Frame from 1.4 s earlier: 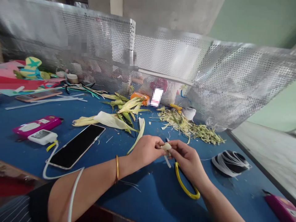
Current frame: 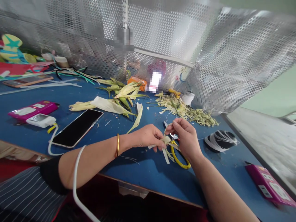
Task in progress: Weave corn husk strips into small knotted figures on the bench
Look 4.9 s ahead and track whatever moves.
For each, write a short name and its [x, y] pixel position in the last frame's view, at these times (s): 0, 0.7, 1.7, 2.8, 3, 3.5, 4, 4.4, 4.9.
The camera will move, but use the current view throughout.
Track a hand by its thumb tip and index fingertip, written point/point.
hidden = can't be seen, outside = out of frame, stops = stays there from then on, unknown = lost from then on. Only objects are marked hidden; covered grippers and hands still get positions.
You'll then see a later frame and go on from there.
knotted corn husk strip figure: [166, 141] [161, 127] [156, 122] [157, 122] [157, 120] [164, 128] [165, 131] [163, 139] [164, 134]
left hand: [167, 148]/[164, 149] [168, 132]/[162, 134] [164, 125]/[160, 125] [166, 125]/[159, 128] [163, 122]/[158, 126] [169, 126]/[162, 134] [166, 134]/[164, 138] [168, 142]/[163, 145] [169, 141]/[162, 145]
right hand: [172, 121]/[174, 125] [168, 125]/[168, 130] [157, 143]/[151, 145] [164, 129]/[163, 135] [166, 129]/[165, 136] [167, 123]/[166, 129] [168, 124]/[172, 134] [171, 123]/[174, 116] [165, 127]/[168, 131]

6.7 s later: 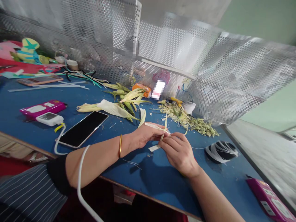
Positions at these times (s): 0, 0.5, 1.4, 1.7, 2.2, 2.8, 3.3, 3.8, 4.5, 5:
knotted corn husk strip figure: [165, 131] [165, 128] [163, 126] [166, 132] [167, 139] [166, 140] [164, 137] [166, 130] [160, 126] [162, 126]
left hand: [168, 133]/[166, 129] [167, 129]/[167, 130] [164, 124]/[163, 128] [170, 128]/[165, 135] [173, 143]/[167, 147] [170, 148]/[161, 151] [172, 131]/[169, 142] [171, 132]/[171, 132] [163, 128]/[165, 126] [163, 128]/[166, 126]
right hand: [166, 145]/[157, 147] [168, 134]/[167, 137] [169, 135]/[169, 143] [173, 129]/[167, 134] [171, 130]/[172, 135] [168, 136]/[168, 139] [172, 131]/[172, 136] [177, 132]/[175, 126] [161, 142]/[155, 139] [165, 136]/[165, 127]

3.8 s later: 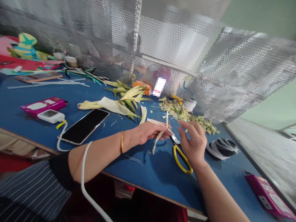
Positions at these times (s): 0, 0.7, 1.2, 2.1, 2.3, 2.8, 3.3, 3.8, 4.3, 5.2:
knotted corn husk strip figure: [166, 127] [161, 123] [163, 123] [161, 123] [160, 122] [158, 118] [167, 119] [164, 123] [159, 124] [162, 129]
left hand: [172, 129]/[172, 130] [164, 126]/[166, 123] [164, 125]/[167, 123] [167, 123]/[166, 125] [165, 122]/[162, 125] [156, 107]/[163, 118] [164, 110]/[170, 118] [167, 123]/[170, 124] [164, 124]/[166, 127] [165, 130]/[167, 134]
right hand: [178, 129]/[176, 123] [162, 138]/[156, 136] [166, 133]/[166, 124] [170, 130]/[170, 138] [169, 132]/[168, 138] [175, 124]/[173, 122] [166, 129]/[164, 139] [164, 133]/[167, 143] [162, 136]/[163, 140] [166, 135]/[163, 136]

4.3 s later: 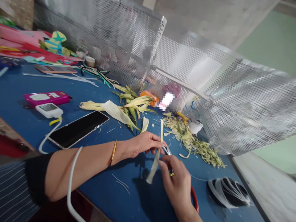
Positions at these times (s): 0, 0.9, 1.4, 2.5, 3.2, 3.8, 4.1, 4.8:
knotted corn husk strip figure: [160, 145] [162, 152] [162, 150] [161, 145] [161, 148] [168, 153] [167, 151] [164, 145]
left hand: [166, 146]/[167, 150] [166, 154]/[168, 159] [168, 155]/[170, 152] [167, 148]/[167, 147] [168, 153]/[164, 150] [168, 157]/[170, 162] [169, 157]/[168, 159] [163, 147]/[161, 144]
right hand: [161, 161]/[161, 164] [166, 161]/[162, 161] [162, 164]/[156, 157] [169, 155]/[169, 154] [166, 159]/[161, 159] [171, 154]/[170, 160] [170, 153]/[171, 164] [174, 155]/[171, 150]

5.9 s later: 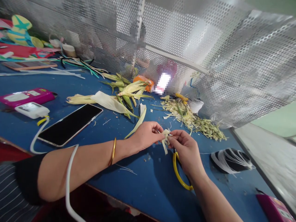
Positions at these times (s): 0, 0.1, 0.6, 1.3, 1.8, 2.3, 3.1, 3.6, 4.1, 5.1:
knotted corn husk strip figure: [166, 136] [166, 137] [167, 145] [171, 151] [169, 156] [168, 141] [163, 131] [163, 129] [164, 131] [159, 132]
left hand: [166, 136]/[163, 135] [167, 138]/[164, 137] [165, 144]/[165, 144] [173, 155]/[169, 159] [177, 157]/[172, 165] [171, 144]/[168, 149] [166, 139]/[166, 137] [169, 133]/[165, 132] [169, 133]/[167, 132] [162, 128]/[160, 128]
right hand: [167, 135]/[170, 135] [168, 135]/[171, 132] [168, 136]/[168, 141] [175, 132]/[175, 137] [170, 134]/[170, 140] [173, 132]/[175, 139] [165, 142]/[158, 141] [162, 153]/[153, 152] [169, 134]/[166, 140] [164, 135]/[161, 140]

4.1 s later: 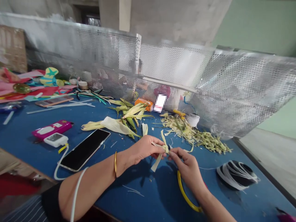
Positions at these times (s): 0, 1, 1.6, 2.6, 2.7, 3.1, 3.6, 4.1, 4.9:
knotted corn husk strip figure: [166, 149] [162, 149] [159, 149] [159, 153] [161, 156] [162, 157] [158, 151] [157, 151] [159, 157]
left hand: [170, 151]/[168, 149] [164, 146]/[162, 146] [161, 142]/[160, 150] [160, 146]/[159, 154] [162, 148]/[160, 156] [162, 152]/[162, 159] [158, 146]/[159, 151] [158, 144]/[157, 151] [161, 152]/[160, 160]
right hand: [171, 151]/[169, 157] [166, 152]/[164, 158] [158, 152]/[159, 161] [162, 147]/[161, 153] [163, 148]/[164, 156] [166, 145]/[168, 155] [160, 150]/[159, 148] [159, 151]/[157, 150] [163, 145]/[165, 156]

